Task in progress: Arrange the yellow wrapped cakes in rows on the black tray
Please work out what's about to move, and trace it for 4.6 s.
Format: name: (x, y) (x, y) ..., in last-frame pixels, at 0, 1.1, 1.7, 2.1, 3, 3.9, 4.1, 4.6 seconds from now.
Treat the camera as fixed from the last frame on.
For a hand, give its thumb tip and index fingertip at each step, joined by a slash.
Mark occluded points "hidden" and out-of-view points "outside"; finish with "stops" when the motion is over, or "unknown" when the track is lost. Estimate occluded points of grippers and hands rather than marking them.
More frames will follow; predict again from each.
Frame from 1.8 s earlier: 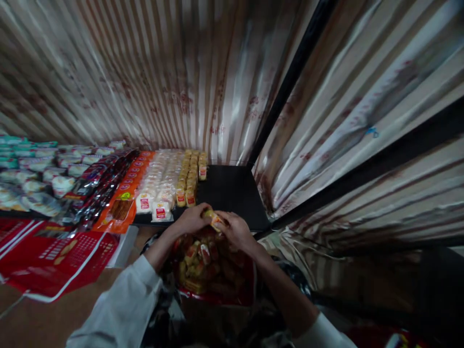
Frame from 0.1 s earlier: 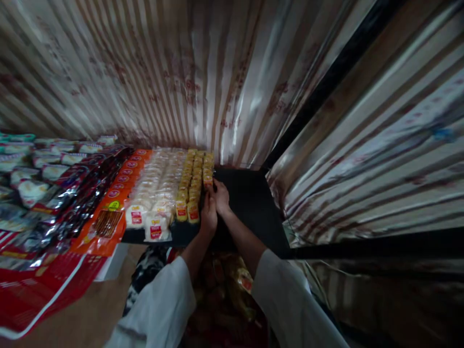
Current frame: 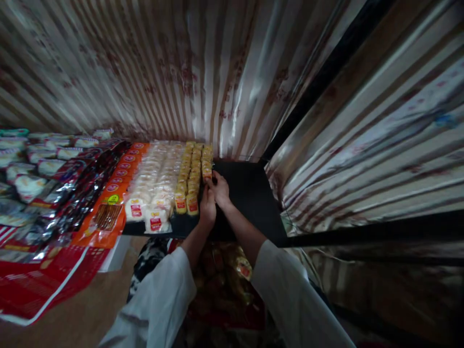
yellow wrapped cake: hidden hidden (212, 273) (215, 267) (213, 187) (206, 180) stops
left hand: (210, 190)/(209, 182) (211, 291)/(212, 284) (202, 280)/(201, 272) (208, 272)/(209, 260) (217, 207)/(213, 195) (210, 196)/(208, 187) stops
right hand: (207, 179)/(211, 171) (223, 283)/(215, 265) (224, 286)/(222, 278) (225, 280)/(222, 280) (216, 193)/(215, 190) (209, 184)/(209, 177) (210, 186)/(208, 180) (209, 189)/(211, 176)

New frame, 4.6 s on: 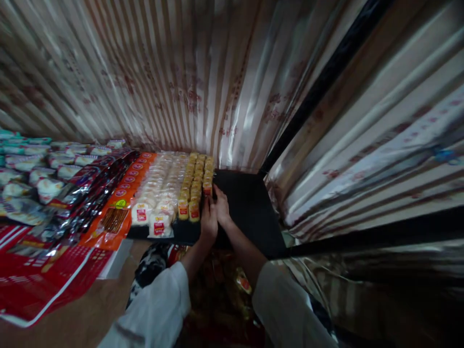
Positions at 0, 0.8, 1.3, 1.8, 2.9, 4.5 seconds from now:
yellow wrapped cake: hidden hidden hidden (195, 272) (212, 208) (207, 197)
left hand: (212, 205)/(209, 197) (194, 276)/(199, 269) (189, 284)/(188, 278) (190, 287)/(188, 277) (213, 228)/(211, 215) (210, 223)/(210, 214)
right hand: (211, 196)/(213, 184) (211, 267)/(206, 265) unknown

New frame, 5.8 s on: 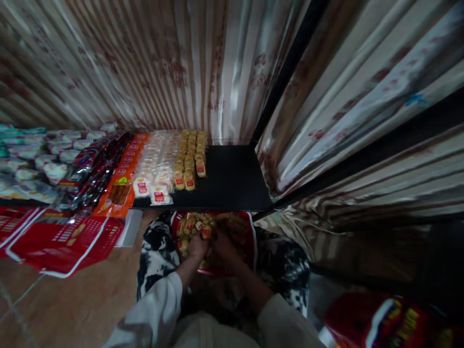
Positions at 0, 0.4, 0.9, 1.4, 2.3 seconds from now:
yellow wrapped cake: hidden (205, 231) (208, 228) (209, 186) (203, 172)
left hand: (207, 239)/(205, 234) (205, 239)/(208, 232) (203, 226)/(209, 216) (203, 202)/(207, 195) (204, 189)/(205, 180)
right hand: (212, 236)/(209, 228) (212, 236)/(210, 229) (210, 230)/(204, 223) (212, 189)/(212, 185) (206, 178)/(205, 171)

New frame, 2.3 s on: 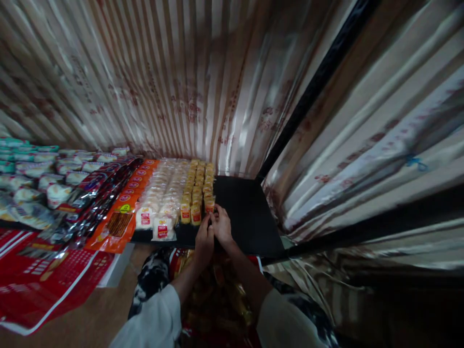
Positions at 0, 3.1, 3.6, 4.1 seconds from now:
right hand: (212, 213)/(211, 205) (222, 179)/(212, 177) (225, 176)/(216, 174) (222, 171)/(213, 173)

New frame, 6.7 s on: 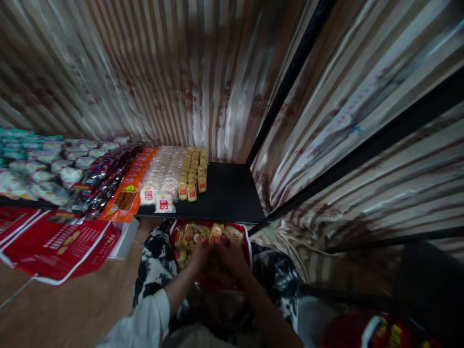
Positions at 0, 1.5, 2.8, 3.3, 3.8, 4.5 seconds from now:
yellow wrapped cake: (215, 233) (203, 189) stops
left hand: (217, 239)/(216, 240) (192, 211)/(198, 202) (204, 201)/(207, 195) stops
right hand: (217, 239)/(215, 232) (203, 193)/(205, 187) (209, 173)/(205, 170) (212, 164)/(205, 163) unknown

